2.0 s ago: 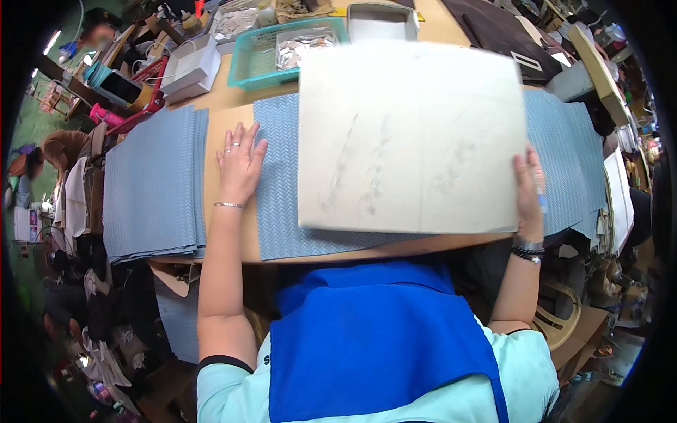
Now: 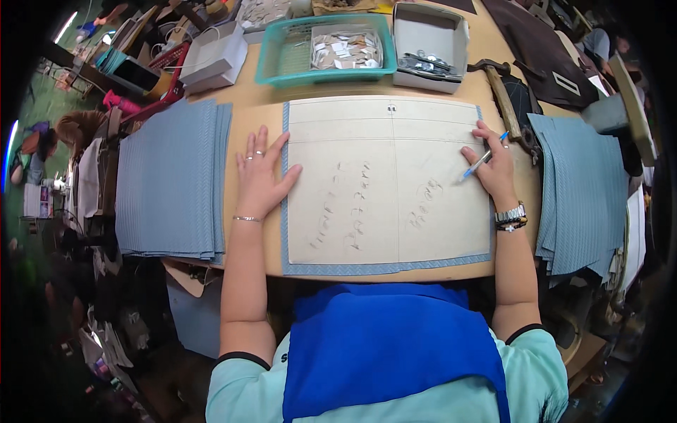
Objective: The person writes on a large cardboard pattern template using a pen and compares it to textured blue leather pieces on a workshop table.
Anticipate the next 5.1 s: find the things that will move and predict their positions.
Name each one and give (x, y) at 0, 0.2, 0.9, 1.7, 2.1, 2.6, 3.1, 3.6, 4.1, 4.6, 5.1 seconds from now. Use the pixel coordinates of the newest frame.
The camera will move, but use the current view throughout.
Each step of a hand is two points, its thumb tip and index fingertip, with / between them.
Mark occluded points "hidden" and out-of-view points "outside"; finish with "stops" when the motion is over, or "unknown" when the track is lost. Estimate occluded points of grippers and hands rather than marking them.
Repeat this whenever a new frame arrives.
blue ballpoint pen: (482, 159) (481, 156) (482, 155) (478, 155) (522, 165) (334, 263) (332, 272) (511, 255) (511, 252) (435, 102) (411, 84)
right hand: (465, 151)/(476, 133) (463, 149)/(473, 131) (462, 149)/(473, 132) (466, 144)/(473, 132) (524, 146)/(502, 124) (312, 271)/(310, 266) (316, 275)/(312, 271) (484, 255)/(484, 254) (490, 253)/(491, 251) (412, 109)/(413, 109) (391, 101)/(395, 101)

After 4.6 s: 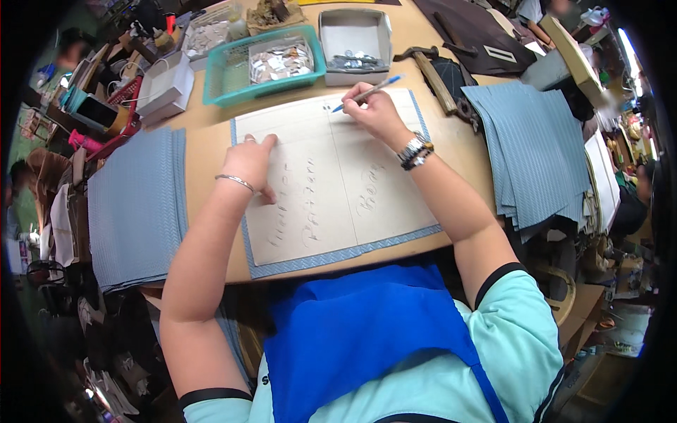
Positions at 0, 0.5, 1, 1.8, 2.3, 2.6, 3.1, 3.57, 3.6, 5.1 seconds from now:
cardboard pattern template: (335, 174) (335, 174) (335, 174) (335, 174) (336, 178) (329, 186) (213, 146) (232, 144) (238, 145) (493, 63)
blue ballpoint pen: (366, 94) (343, 83) (348, 83) (349, 85) (415, 184) (415, 182) (428, 166) (565, 153) (553, 160) hidden
textured blue leather sheet: (351, 252) (351, 252) (351, 252) (351, 252) (351, 252) (351, 252) (388, 185) (552, 152) (530, 140) (530, 140)
textured blue leather sheet: (132, 209) (132, 209) (132, 209) (132, 209) (132, 209) (132, 209) (132, 209) (132, 209) (132, 209) (313, 202)
left hand: (267, 204)/(270, 140) (269, 205)/(271, 143) (269, 205)/(270, 143) (269, 204)/(271, 141) (269, 207)/(250, 169) (229, 199)/(226, 178) (143, 229)/(159, 205) (145, 239)/(162, 210) (147, 237)/(164, 207) (267, 224)/(249, 181)
right hand: (346, 104)/(348, 104) (327, 101)/(331, 101) (331, 96)/(335, 97) (332, 98)/(337, 98) (397, 183)/(404, 161) (400, 178)/(405, 163) (423, 161)/(429, 148) (554, 141)/(565, 138) (546, 146)/(558, 142) (567, 141)/(561, 127)

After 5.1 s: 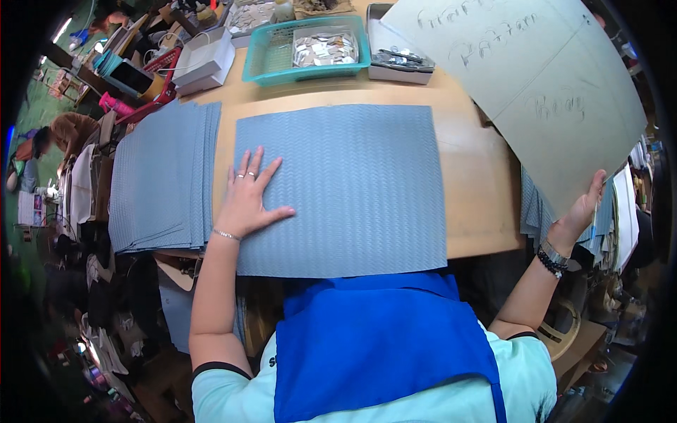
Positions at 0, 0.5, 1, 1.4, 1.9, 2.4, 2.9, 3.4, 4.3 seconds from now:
cardboard pattern template: (540, 79) (425, 175) (378, 168) (370, 172) stops
blue ballpoint pen: hidden (546, 209) (483, 188) (479, 157) (460, 128) (463, 131) (462, 130) (461, 129) (495, 135)
textured blue leather sheet: (344, 190) (296, 185) (379, 249) stops
left hand: (294, 206)/(282, 160) (311, 161)/(288, 124) (298, 158)/(274, 122) (293, 160)/(272, 126) (290, 161)/(271, 125) (296, 161)/(276, 124) (298, 159)/(278, 123) (290, 160)/(273, 124) (320, 186)/(314, 132)
right hand: (602, 171)/(597, 156) (522, 180)/(516, 169) (466, 170)/(474, 149) (463, 146)/(470, 134) (444, 125)/(452, 112) (444, 127)/(454, 111) (446, 127)/(454, 110) (442, 128)/(453, 112) (483, 117)/(476, 107)

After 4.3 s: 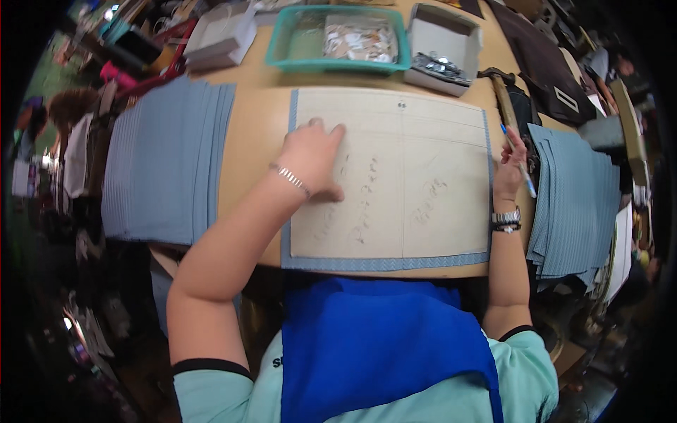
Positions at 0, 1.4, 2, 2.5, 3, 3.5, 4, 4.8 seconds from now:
cardboard pattern template: (391, 176) (393, 177) (393, 177) (393, 177) (393, 177) (393, 177) (393, 177) (379, 200)
blue ballpoint pen: (518, 162) (489, 235) (506, 258) (462, 109) (425, 83) (429, 80) (430, 82) (464, 210)
left hand: (337, 189)/(336, 130) (327, 189)/(337, 123) (321, 190)/(336, 120) (331, 195)/(334, 127) (331, 197)/(334, 127) (331, 197)/(334, 127) (332, 197)/(333, 131) (293, 185)/(275, 152)
right hand: (510, 142)/(504, 129) (466, 239)/(463, 238) (492, 256)/(491, 254) (441, 116)/(440, 114) (409, 94)/(412, 92) (414, 90)/(418, 91) (413, 93)/(416, 93) (447, 214)/(457, 198)

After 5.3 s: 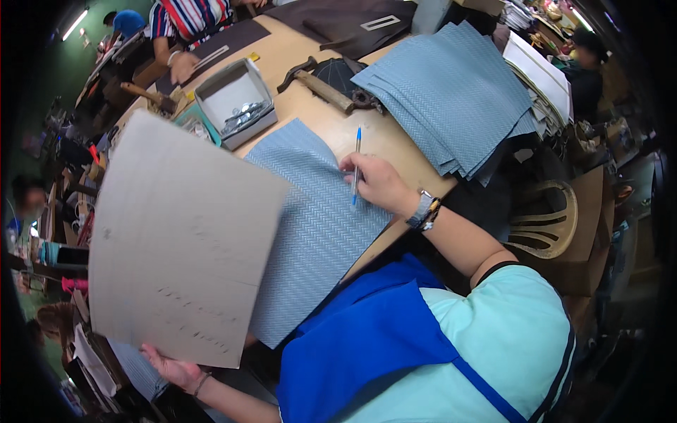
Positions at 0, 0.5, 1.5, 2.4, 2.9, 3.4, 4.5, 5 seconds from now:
cardboard pattern template: (182, 241) (181, 233) (269, 127) (338, 121) (280, 219) stops
blue ballpoint pen: (357, 167) (472, 85) (448, 134) (479, 124) (382, 175) (362, 148) (335, 141) (334, 140)
textured blue leather sheet: (315, 222) (446, 87) stops
textured blue leather sheet: (135, 365) (135, 365) (135, 339) (268, 252) (318, 285) stops
left hand: (145, 345)/(141, 327) (144, 342)/(140, 321) (161, 316)/(143, 321) (255, 256)/(222, 238) (219, 257)/(189, 243) (217, 260)/(189, 245) (220, 259)/(190, 244) (217, 256)/(185, 239)
right hand: (353, 171)/(350, 159) (469, 77)/(485, 71) (403, 116)/(387, 111) (447, 101)/(432, 98) (350, 170)/(349, 147) (338, 152)/(336, 137) (316, 152)/(311, 132) (316, 152)/(310, 132)

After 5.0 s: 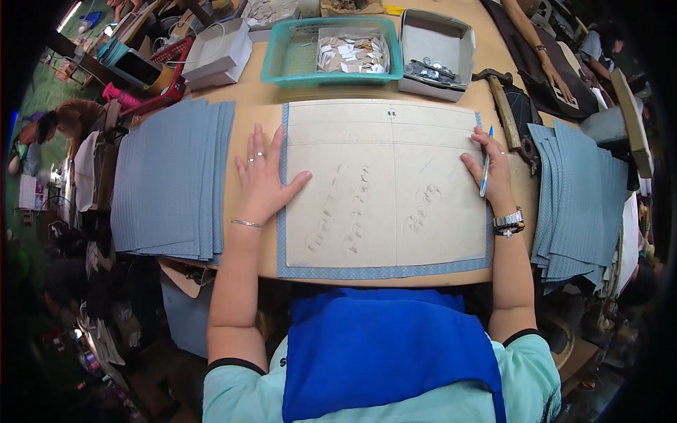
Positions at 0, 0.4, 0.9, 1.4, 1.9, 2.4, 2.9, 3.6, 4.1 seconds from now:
blue ballpoint pen: (487, 162) (487, 165) (509, 168) (335, 271) (331, 279) (500, 253) (510, 263) (436, 99) (411, 90)
left hand: (306, 172)/(284, 131) (330, 188)/(326, 126) (334, 194)/(338, 118) (341, 193)/(341, 121) (339, 192)/(341, 122) (327, 191)/(336, 117) (325, 190)/(334, 116) (333, 195)/(337, 116) (334, 197)/(335, 118)
right hand: (465, 156)/(474, 136) (465, 158)/(476, 140) (501, 146)/(498, 132) (318, 275)/(315, 270) (319, 278)/(313, 276) (476, 256)/(474, 254) (489, 263)/(490, 261) (415, 109)/(415, 107) (398, 103)/(398, 102)

